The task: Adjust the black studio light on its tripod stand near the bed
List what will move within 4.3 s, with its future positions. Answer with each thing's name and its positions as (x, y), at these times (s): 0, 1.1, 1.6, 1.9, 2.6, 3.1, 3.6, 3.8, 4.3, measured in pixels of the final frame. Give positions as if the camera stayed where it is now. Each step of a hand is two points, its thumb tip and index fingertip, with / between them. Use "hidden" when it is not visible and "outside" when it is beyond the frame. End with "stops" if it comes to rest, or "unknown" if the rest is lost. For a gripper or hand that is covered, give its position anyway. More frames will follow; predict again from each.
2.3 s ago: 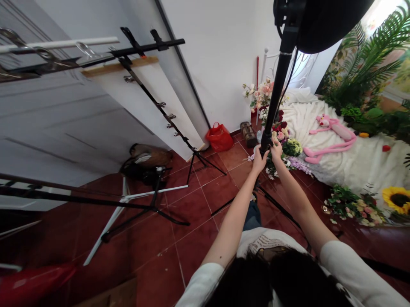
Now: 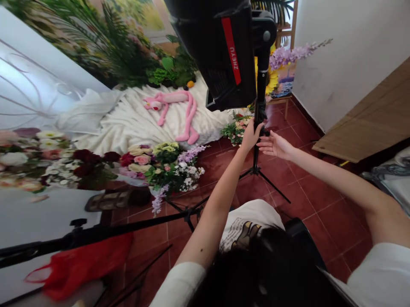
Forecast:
black ZHEYU studio light with red stripe on tripod stand: (261, 98) (260, 98) (261, 98) (260, 97) (262, 89) (261, 83) (265, 69) (263, 61) (265, 73)
right hand: (269, 129)/(260, 138) (265, 130)/(266, 134) (266, 142)/(267, 132) (262, 142)/(262, 140) (246, 117)/(248, 121) (245, 107)/(254, 117) unknown

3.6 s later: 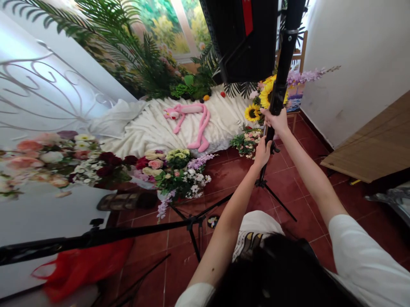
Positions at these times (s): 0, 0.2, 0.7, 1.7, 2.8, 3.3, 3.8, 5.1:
black studio light with round reflector on tripod stand: (106, 235) (106, 235) (106, 235) (106, 235) (106, 235) (106, 235) (106, 235) outside
black ZHEYU studio light with red stripe on tripod stand: (279, 96) (278, 93) (279, 99) (281, 111) (279, 106) (279, 106) (283, 111) (232, 186)
left hand: (270, 140)/(270, 137) (270, 140)/(270, 137) (271, 141)/(270, 137) (271, 141)/(271, 140) (271, 141)/(271, 138) (272, 140)/(272, 139) (272, 145)/(270, 137) (87, 230)/(82, 235)

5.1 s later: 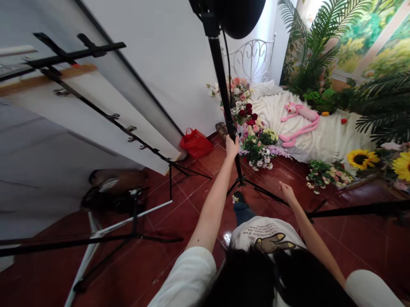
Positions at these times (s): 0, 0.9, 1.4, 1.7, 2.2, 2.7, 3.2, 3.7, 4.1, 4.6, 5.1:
black studio light with round reflector on tripod stand: (226, 107) (227, 106) (227, 107) (226, 106) (225, 104) (225, 103) (225, 100) (222, 97) (221, 88) stops
left hand: (237, 136)/(233, 136) (237, 136)/(233, 136) (237, 136)/(233, 136) (236, 136)/(233, 136) (236, 136)/(233, 136) (237, 136)/(233, 136) (232, 135)/(232, 134) (232, 130)/(230, 130) (227, 118)/(228, 118) (226, 115)/(227, 112) (227, 114)/(227, 112)

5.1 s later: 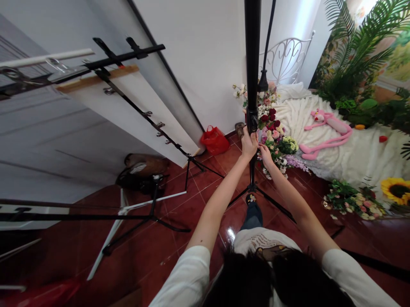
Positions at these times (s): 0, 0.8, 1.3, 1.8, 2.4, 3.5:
black studio light with round reflector on tripod stand: (252, 104) (253, 110) (253, 111) (253, 109) (253, 114) (254, 115)
left hand: (253, 132)/(253, 126) (254, 138)/(253, 133) (254, 137)/(253, 133) (255, 138)/(255, 133) (255, 146)/(255, 147) (256, 146)/(256, 147)
right hand: (258, 146)/(259, 145) (261, 147)/(262, 146) (259, 145)/(260, 145) (257, 143)/(259, 145) (262, 146)/(262, 148) (271, 166)/(273, 167)

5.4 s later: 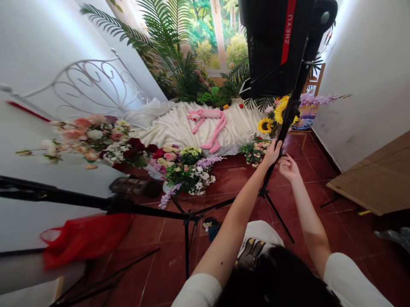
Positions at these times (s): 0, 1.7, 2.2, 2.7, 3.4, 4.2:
black ZHEYU studio light with red stripe on tripod stand: (291, 107) (290, 114) (286, 121) (285, 128) (285, 126) (285, 124)
left hand: (281, 140)/(283, 144) (284, 148)/(280, 146) (282, 153)/(278, 144) unknown
right hand: (285, 155)/(289, 158) (285, 118)/(280, 114) (273, 131)/(278, 125) (273, 139)/(277, 134) (284, 165)/(284, 158) (286, 155)/(289, 157)

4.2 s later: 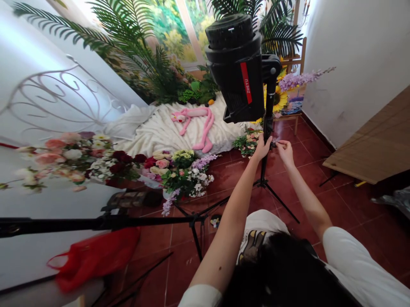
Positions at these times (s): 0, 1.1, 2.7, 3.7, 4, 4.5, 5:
black studio light with round reflector on tripod stand: (112, 223) (112, 223) outside outside outside outside outside
black ZHEYU studio light with red stripe on tripod stand: (269, 109) (269, 108) (260, 148) hidden hidden hidden hidden
left hand: (272, 136)/(270, 134) (272, 136)/(269, 133) (55, 227)/(81, 216) unknown
right hand: (276, 142)/(279, 143) (272, 143)/(278, 140) (179, 199)/(181, 199) (117, 202)/(105, 208) (114, 204)/(100, 209) (108, 208)/(100, 208) (113, 210)/(104, 209)

